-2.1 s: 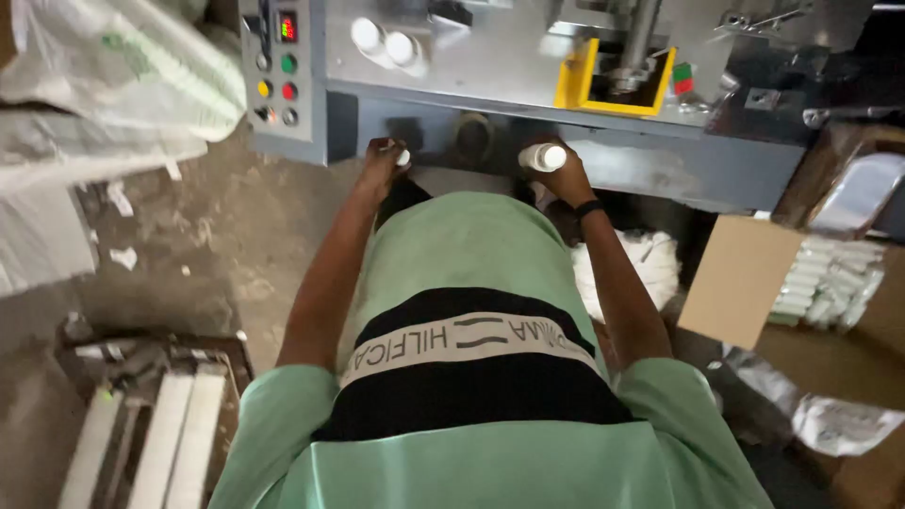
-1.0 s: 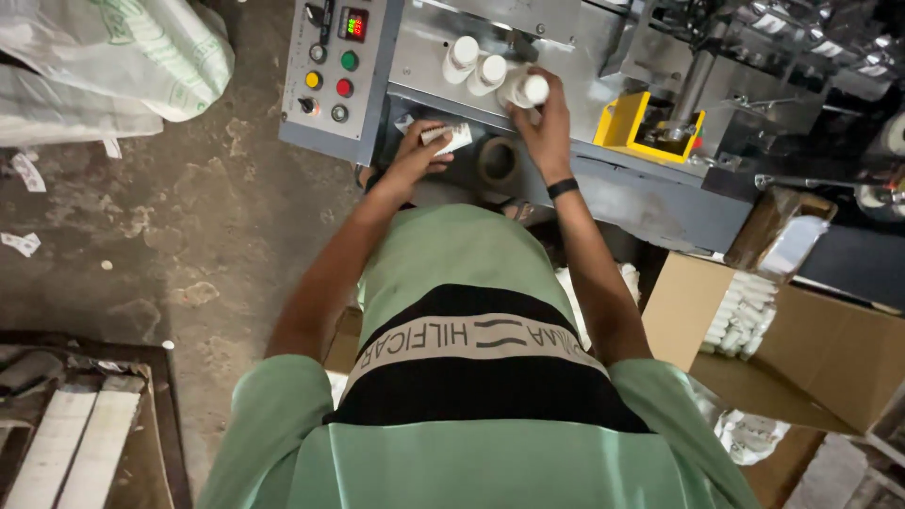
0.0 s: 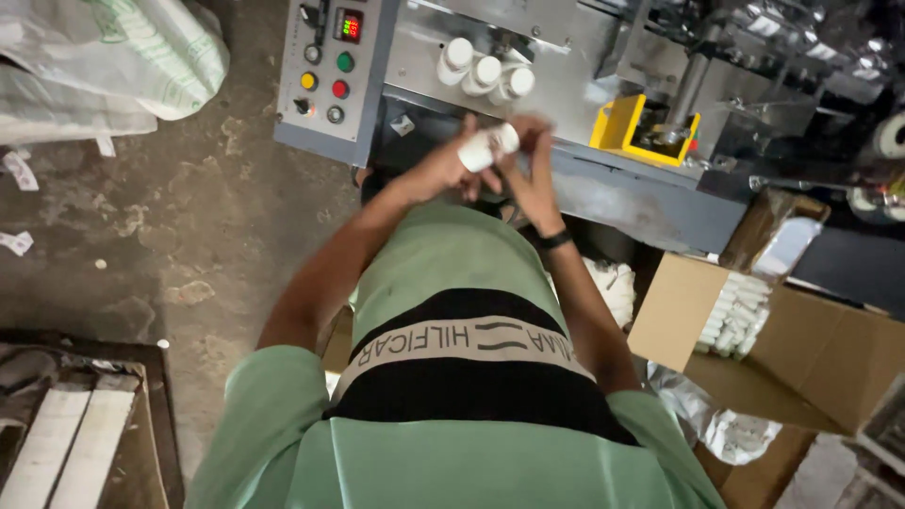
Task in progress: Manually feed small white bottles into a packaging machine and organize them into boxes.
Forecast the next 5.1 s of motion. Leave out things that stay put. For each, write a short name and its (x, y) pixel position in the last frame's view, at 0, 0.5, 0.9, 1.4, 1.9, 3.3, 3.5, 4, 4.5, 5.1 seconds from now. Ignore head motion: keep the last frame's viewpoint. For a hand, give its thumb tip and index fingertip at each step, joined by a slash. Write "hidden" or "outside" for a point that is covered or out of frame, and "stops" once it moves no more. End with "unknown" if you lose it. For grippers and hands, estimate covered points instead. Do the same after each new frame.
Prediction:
few nested white paper cups: (477, 153) (416, 107) hidden hidden hidden (707, 404) (724, 424) (794, 504) (790, 499) hidden
short stack of white paper cups: (502, 140) (567, 172) (557, 149) (587, 156) stops
left hand: (471, 122)/(501, 145) (423, 137)/(424, 116) (451, 138)/(456, 128) (455, 119)/(449, 114) (501, 162)/(487, 144) (684, 394)/(680, 388) (720, 433)/(726, 420) (805, 502)/(806, 493) outside (724, 440)/(712, 427)
right hand: (502, 154)/(526, 122) (550, 171)/(556, 171) (540, 148)/(570, 142) (617, 198)/(627, 201) outside (730, 430)/(737, 410) (725, 443)/(721, 414) outside/(796, 492) (788, 508)/(795, 494) (799, 506)/outside

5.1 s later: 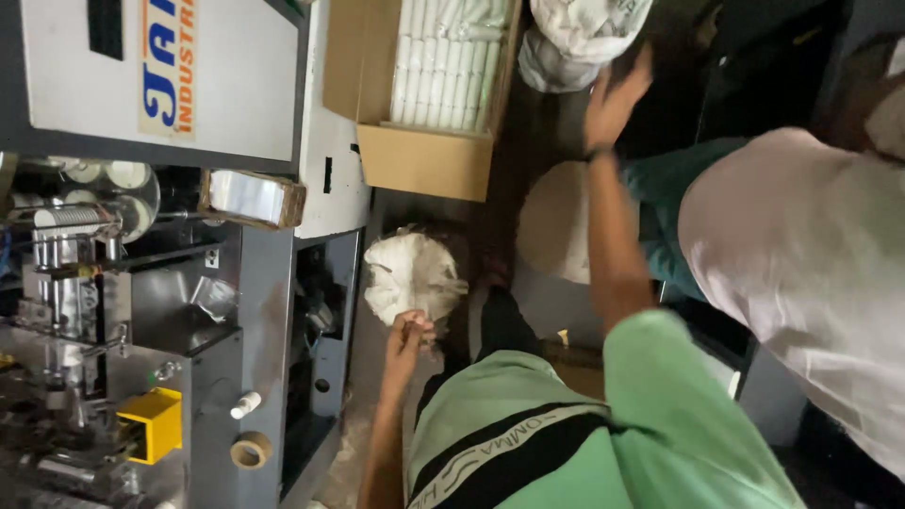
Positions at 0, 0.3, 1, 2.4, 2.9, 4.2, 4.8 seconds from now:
clear plastic sleeve: hidden hidden hidden (69, 383) outside outside (174, 500)
left hand: (417, 319)/(421, 310) (403, 342)/(404, 331) (302, 504)/(307, 492) outside outside unknown
right hand: (595, 75)/(636, 56) (484, 292)/(488, 282) (369, 381)/(372, 372) (80, 389)/(83, 382) outside outside (181, 507)/(189, 497)

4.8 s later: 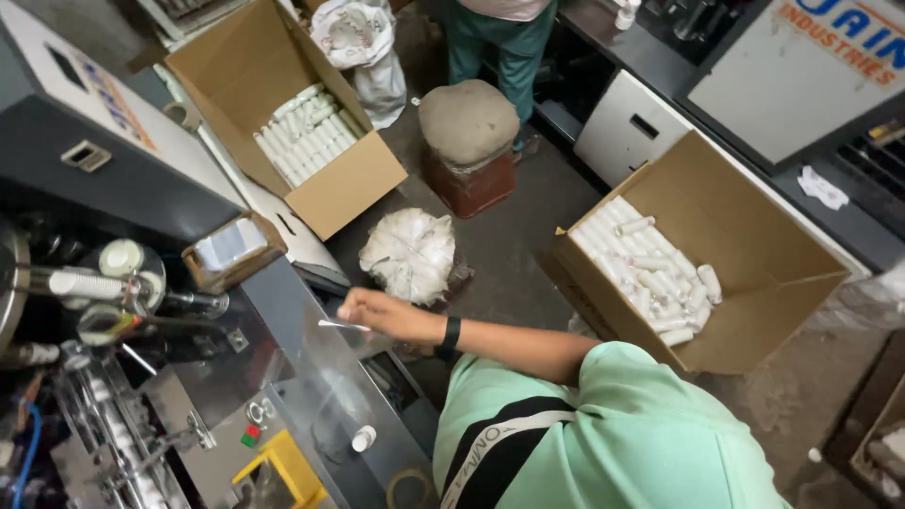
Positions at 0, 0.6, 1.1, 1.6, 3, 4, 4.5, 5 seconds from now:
clear plastic sleeve: (334, 328) (332, 471) (308, 507) hidden outside hidden hidden hidden
clear plastic sleeve: hidden hidden hidden hidden hidden (334, 400) (327, 416) outside
right hand: (343, 321)/(346, 326) (328, 463)/(340, 432) (340, 493)/(331, 499) (408, 478)/(407, 468) outside (320, 409)/(323, 399) (298, 410)/(290, 402) outside

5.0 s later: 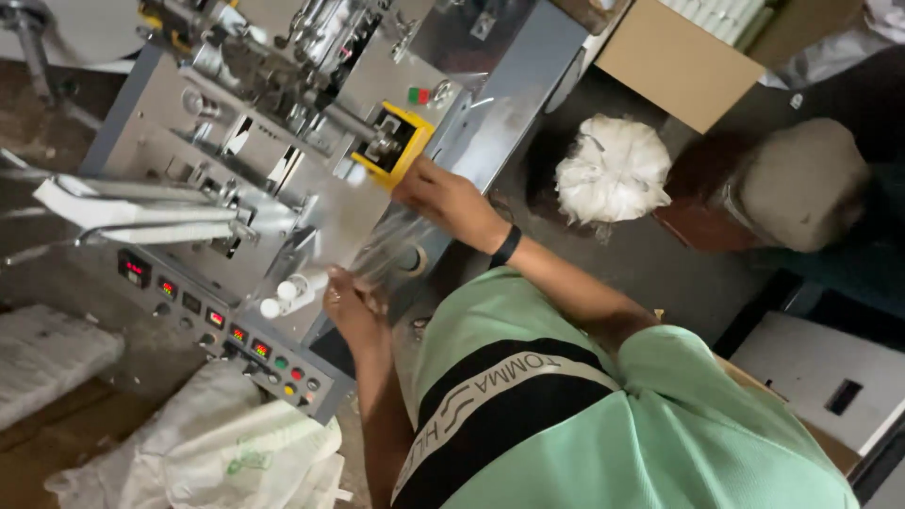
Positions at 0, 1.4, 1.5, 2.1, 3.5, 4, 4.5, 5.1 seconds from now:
stack of white paper cups: (303, 284) (303, 284) (280, 283) (394, 266) hidden hidden hidden hidden
tall stack of white paper cups: hidden hidden hidden hidden outside outside (429, 147) (434, 187)
clear plastic sleeve: (385, 247) (327, 303) (274, 286) (387, 270) hidden hidden hidden hidden
left hand: (338, 269)/(358, 281) (351, 307)/(342, 300) (317, 301)/(295, 291) (362, 305)/(351, 294) (465, 183)/(453, 177) (419, 114)/(396, 94) (358, 190)/(393, 165) (378, 279)/(396, 279)
right hand: (409, 205)/(402, 195) (341, 294)/(331, 290) (292, 269)/(279, 266) (356, 352)/(352, 344) outside outside (417, 191)/(392, 159) (416, 206)/(411, 182)

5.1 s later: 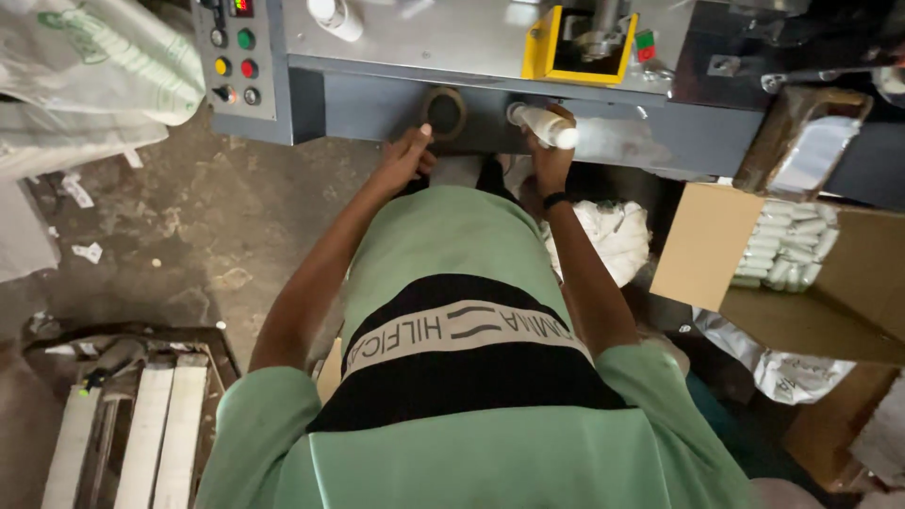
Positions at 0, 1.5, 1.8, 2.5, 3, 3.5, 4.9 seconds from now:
tall stack of white paper cups: (546, 127) (386, 28) (371, 24) stops
short stack of white paper cups: hidden (348, 126) (352, 111) (362, 104) (367, 101) (487, 148) (554, 127)
left hand: (427, 129)/(433, 143) (325, 117)/(328, 117) (322, 105)/(332, 102) (332, 91)/(355, 86) (334, 96)/(343, 91) (449, 138)/(455, 129) (569, 194)/(574, 145)
right hand: (523, 125)/(547, 105) (356, 51)/(367, 3) (338, 42)/outside (340, 89)/(350, 50) (361, 45)/(380, 15) (473, 152)/(484, 133) (589, 189)/(597, 185)

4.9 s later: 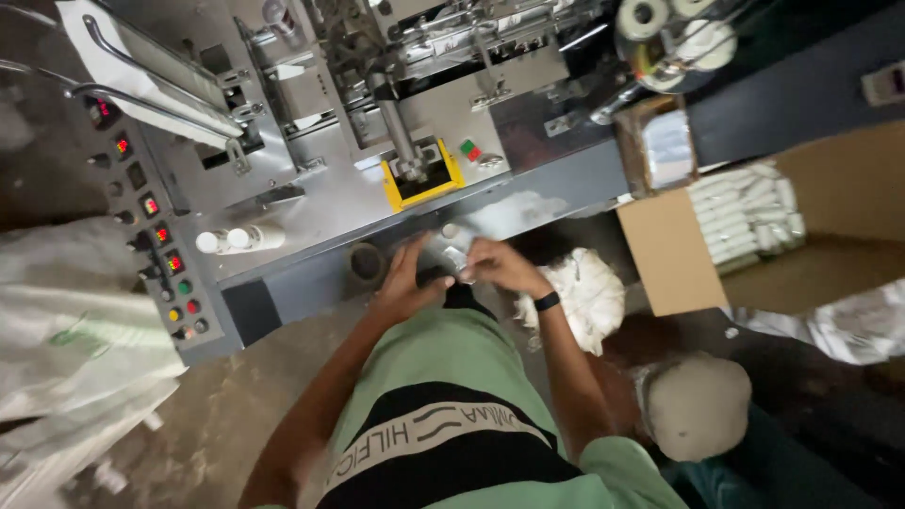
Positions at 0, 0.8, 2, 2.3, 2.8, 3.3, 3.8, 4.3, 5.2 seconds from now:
tall stack of white paper cups: (254, 238) (254, 238) (254, 238) (254, 238) (254, 238) (269, 243) (302, 297) (307, 272) (286, 289)
clear plastic sleeve: (447, 256) (303, 308) (304, 258) (305, 256) (279, 291) (268, 249) (292, 293) (306, 272) (265, 286)
left hand: (445, 279)/(428, 243) (287, 349)/(301, 323) (301, 272)/(295, 273) (295, 256)/(290, 251) (286, 302)/(278, 296) (266, 286)/(263, 270) (289, 277)/(292, 255) (284, 260)/(281, 254) (263, 297)/(251, 283)
right hand: (471, 266)/(474, 260) (301, 305)/(293, 278) (313, 289)/(311, 268) (330, 273)/(325, 269) (292, 297)/(293, 287) (284, 261)/(284, 257) (248, 293)/(248, 281) (334, 275)/(346, 277) (275, 320)/(279, 271)

